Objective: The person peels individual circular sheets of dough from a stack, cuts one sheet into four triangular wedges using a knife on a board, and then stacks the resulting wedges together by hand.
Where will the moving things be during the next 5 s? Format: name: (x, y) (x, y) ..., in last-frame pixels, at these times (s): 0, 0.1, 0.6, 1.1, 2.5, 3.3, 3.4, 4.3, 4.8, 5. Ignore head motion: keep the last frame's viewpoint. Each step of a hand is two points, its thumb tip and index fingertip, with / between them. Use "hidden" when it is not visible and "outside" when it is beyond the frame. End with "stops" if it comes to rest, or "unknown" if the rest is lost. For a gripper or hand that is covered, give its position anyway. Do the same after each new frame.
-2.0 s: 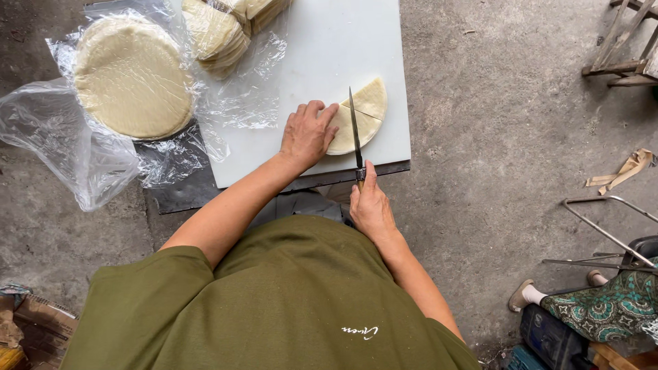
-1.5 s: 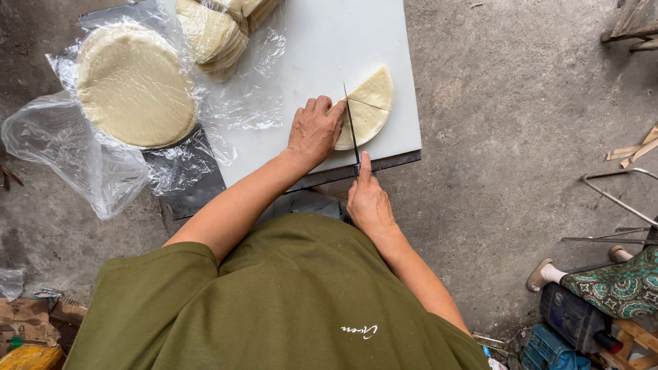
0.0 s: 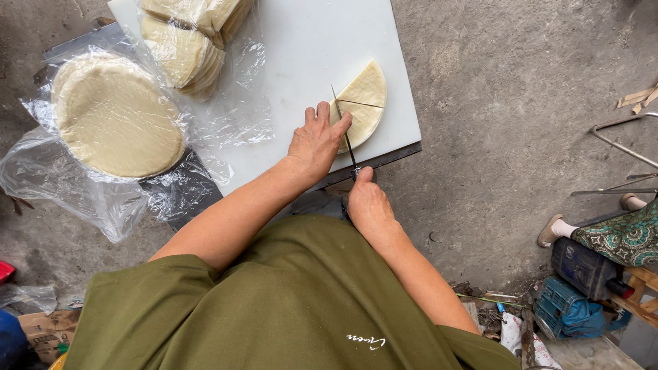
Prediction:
knife with wooden handle: (351, 152) (350, 150) (346, 146) (350, 163) (357, 35) (368, 55) stops
stack of dough wedges: (333, 116) (333, 113) (336, 112) (332, 124) (336, 163) (332, 171) (328, 174) (337, 187) (337, 193) (338, 201)
stack of dough wedges: (361, 120) (361, 120) (361, 120) (361, 120) (361, 120) (383, 122) (381, 123) (382, 117) (382, 118) (382, 123)
left hand: (324, 146)/(346, 114) (323, 147)/(346, 114) (324, 147)/(345, 114) (320, 147)/(347, 108) (340, 141)/(328, 131) (335, 139)/(324, 128) (335, 138)/(323, 126) (366, 112)/(356, 97) (366, 112)/(356, 95) (366, 114)/(358, 91)
right hand: (360, 183)/(369, 179) (359, 180)/(369, 177) (357, 167)/(357, 184) (360, 185)/(365, 193) (391, 52)/(400, 14) (386, 131)/(401, 135) (394, 120)/(420, 114) (379, 120)/(388, 118) (374, 121)/(393, 118) (375, 122)/(398, 115)

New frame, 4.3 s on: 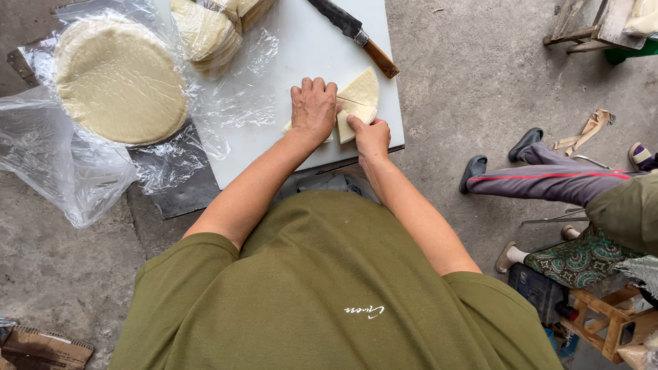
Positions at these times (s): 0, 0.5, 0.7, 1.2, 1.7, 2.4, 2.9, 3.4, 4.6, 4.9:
stack of dough wedges: (325, 134) (325, 136) (326, 138) (302, 122) stops
stack of dough wedges: (352, 117) (352, 117) (353, 120) (363, 127) (378, 139) (366, 87) (360, 89) (357, 88) (306, 141) (283, 150)
stack of dough wedges: (362, 89) (362, 89) (362, 89) (362, 89) (362, 89) (364, 102) (359, 102) (355, 101) (309, 149) (286, 157)
left hand: (339, 110)/(331, 96) (339, 109)/(330, 94) (339, 110)/(333, 89) (339, 106)/(338, 121) (352, 114)/(348, 106) (349, 100)/(337, 85) (348, 106)/(339, 90) (346, 109)/(339, 88) (302, 134)/(314, 119) (278, 145)/(284, 124)
right hand: (350, 117)/(356, 119) (346, 117)/(361, 118) (347, 115)/(365, 113) (359, 126)/(371, 111) (375, 140)/(386, 123) (368, 93)/(374, 69) (365, 94)/(371, 72) (354, 98)/(370, 78) (337, 147)/(342, 138) (350, 103)/(359, 90)

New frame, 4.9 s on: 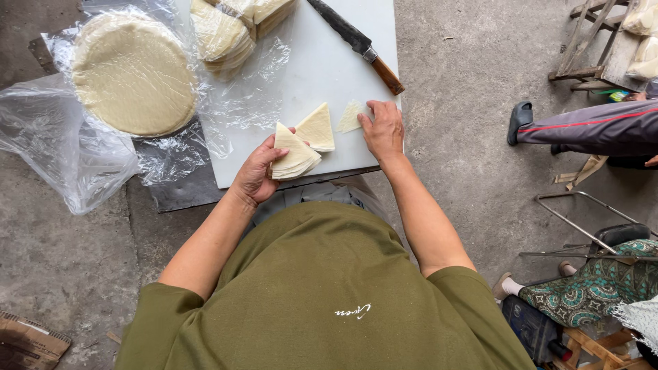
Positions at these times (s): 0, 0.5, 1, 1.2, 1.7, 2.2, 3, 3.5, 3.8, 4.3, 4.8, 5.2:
stack of dough wedges: (317, 129) (317, 129) (317, 129) (317, 129) (317, 129) (317, 129) (317, 129) (317, 129) (317, 129) (317, 153) (324, 144) (321, 142)
stack of dough wedges: (292, 153) (293, 152) (293, 153) (293, 153) (295, 153) (296, 148) (276, 136) (285, 144) (319, 130) (322, 136) (328, 129) (326, 129)
stack of dough wedges: (294, 160) (294, 159) (295, 161) (295, 160) (296, 161) (295, 156) (276, 143) (281, 149) (318, 133) (320, 141) (327, 134) (324, 133)
single thin dough wedge: (350, 117) (356, 112) (353, 115) (354, 112) (352, 116) (296, 131) hidden hidden hidden hidden hidden hidden
left hand: (288, 148)/(295, 129) (282, 160)/(297, 130) (283, 159)/(298, 130) (283, 160)/(298, 129) (284, 160)/(300, 130) (282, 135)/(299, 119) (267, 136)/(272, 119) (252, 119)/(297, 118) (295, 136)/(305, 128) (321, 142)/(316, 115) (329, 134)/(318, 106) (326, 132)/(311, 116)
right hand: (361, 117)/(370, 105) (361, 109)/(366, 107) (360, 111)/(364, 107) (362, 112)/(369, 102) (360, 114)/(368, 111) (309, 138)/(310, 136) (334, 119)/(345, 112) (295, 170)/(283, 132) (321, 152)/(328, 126) (327, 150)/(323, 145) (331, 148)/(344, 153) (328, 137)/(333, 122)

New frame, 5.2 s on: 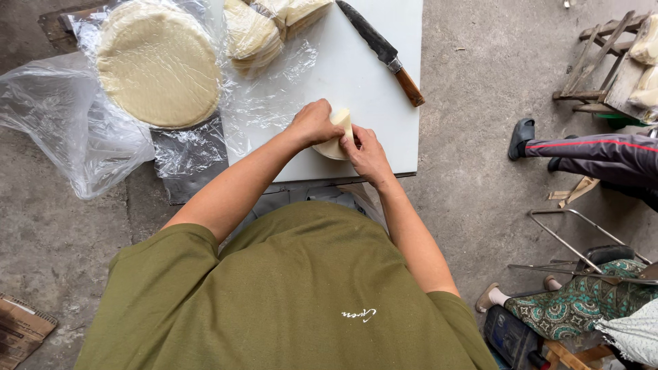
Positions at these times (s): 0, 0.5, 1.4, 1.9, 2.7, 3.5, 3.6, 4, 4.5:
stack of dough wedges: (334, 143) (332, 146) (337, 137) (339, 134) (393, 157) (367, 162) (359, 162) (360, 165) (370, 171)
stack of dough wedges: (339, 131) (338, 132) (336, 127) (338, 127) (378, 151) (358, 159) (351, 160) (357, 164) (366, 170)
stack of dough wedges: (338, 135) (336, 136) (337, 131) (338, 130) (377, 153) (357, 160) (351, 161) (356, 166) (365, 172)
clear plastic wrap sheet: (267, 70) (267, 70) (267, 70) (267, 70) (267, 70) (267, 70) (267, 70) (278, 80) (292, 74)
left hand: (340, 133)/(325, 116) (342, 139)/(330, 118) (342, 139)/(320, 128) (337, 134)/(322, 124) (373, 150)/(381, 145) (353, 163)/(356, 134) (351, 160)/(344, 128) (278, 126)/(276, 99) (332, 120)/(333, 111)
right hand: (342, 138)/(348, 124) (342, 143)/(346, 126) (339, 136)/(346, 124) (342, 133)/(341, 127) (416, 136)/(372, 136) (380, 151)/(366, 139) (362, 156)/(358, 142) (369, 159)/(356, 142) (377, 167)/(362, 148)

